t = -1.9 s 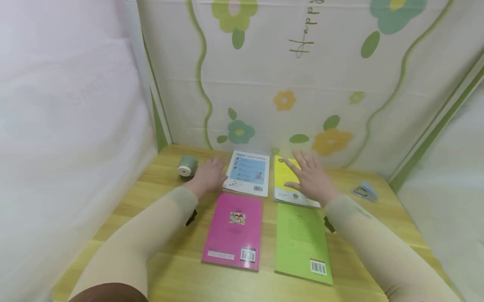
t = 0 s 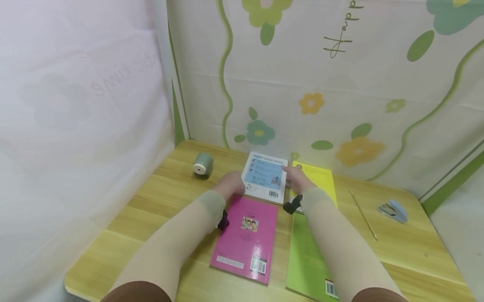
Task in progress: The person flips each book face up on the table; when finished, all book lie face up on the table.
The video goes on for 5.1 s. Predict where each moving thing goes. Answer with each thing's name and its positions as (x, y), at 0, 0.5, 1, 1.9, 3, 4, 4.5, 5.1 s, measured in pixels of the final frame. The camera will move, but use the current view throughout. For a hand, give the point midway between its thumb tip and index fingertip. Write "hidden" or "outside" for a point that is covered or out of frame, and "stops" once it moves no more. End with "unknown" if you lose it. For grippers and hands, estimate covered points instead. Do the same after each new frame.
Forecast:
white illustrated book: (265, 177) (265, 176) (265, 174) (263, 173) (269, 172) (278, 175) (280, 171) (279, 164)
left hand: (239, 191) (240, 190) (239, 191) (239, 188) (244, 180) (247, 182) (249, 182) (253, 179)
right hand: (284, 167) (287, 169) (282, 178) (282, 174) (297, 164) (308, 155) (311, 151) (315, 150)

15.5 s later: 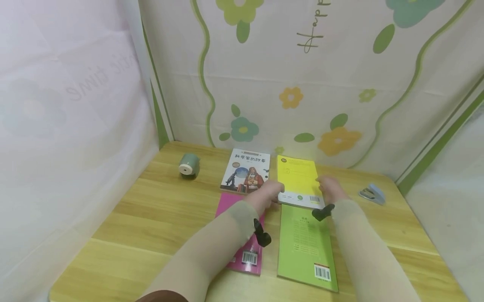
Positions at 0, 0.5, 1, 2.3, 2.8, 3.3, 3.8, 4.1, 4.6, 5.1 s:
left hand: (283, 193) (281, 194) (282, 193) (276, 186) (274, 187) (275, 190) (272, 191) (270, 191) (269, 189) (267, 188)
right hand: (319, 182) (320, 181) (322, 180) (317, 176) (321, 170) (328, 163) (328, 158) (329, 157) (331, 154) (332, 152)

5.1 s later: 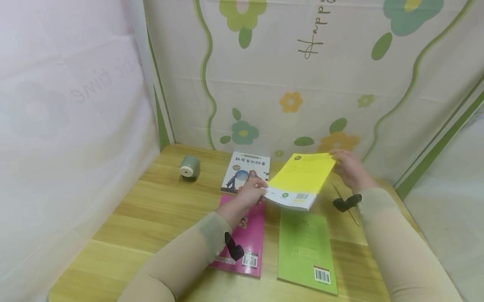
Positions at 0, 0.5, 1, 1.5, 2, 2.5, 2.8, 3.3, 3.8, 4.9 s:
yellow book: (300, 180) (301, 176) (302, 174) (302, 173) (302, 174) (306, 174) (304, 177) (301, 180) (300, 189) (303, 208)
left hand: (267, 190) (269, 193) (273, 198) (274, 198) (277, 200) (279, 196) (279, 197) (276, 194) (275, 189) (276, 210)
right hand: (332, 155) (332, 151) (336, 150) (333, 152) (334, 154) (340, 154) (338, 151) (332, 153) (327, 156) (316, 165)

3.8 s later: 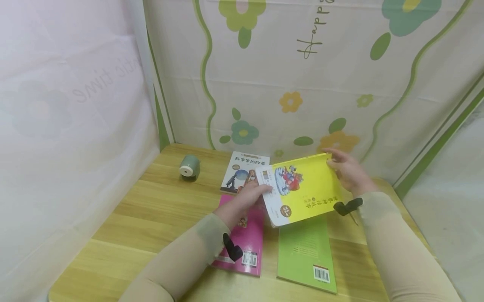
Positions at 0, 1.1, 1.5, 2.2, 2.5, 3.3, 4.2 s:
yellow book: (299, 189) (302, 207) (304, 201) (299, 188) (298, 185) stops
left hand: (274, 188) (275, 210) (274, 205) (274, 197) (276, 194) (281, 193) (276, 196)
right hand: (326, 155) (315, 165) (322, 173) (332, 177) (328, 174) (319, 179) (319, 176)

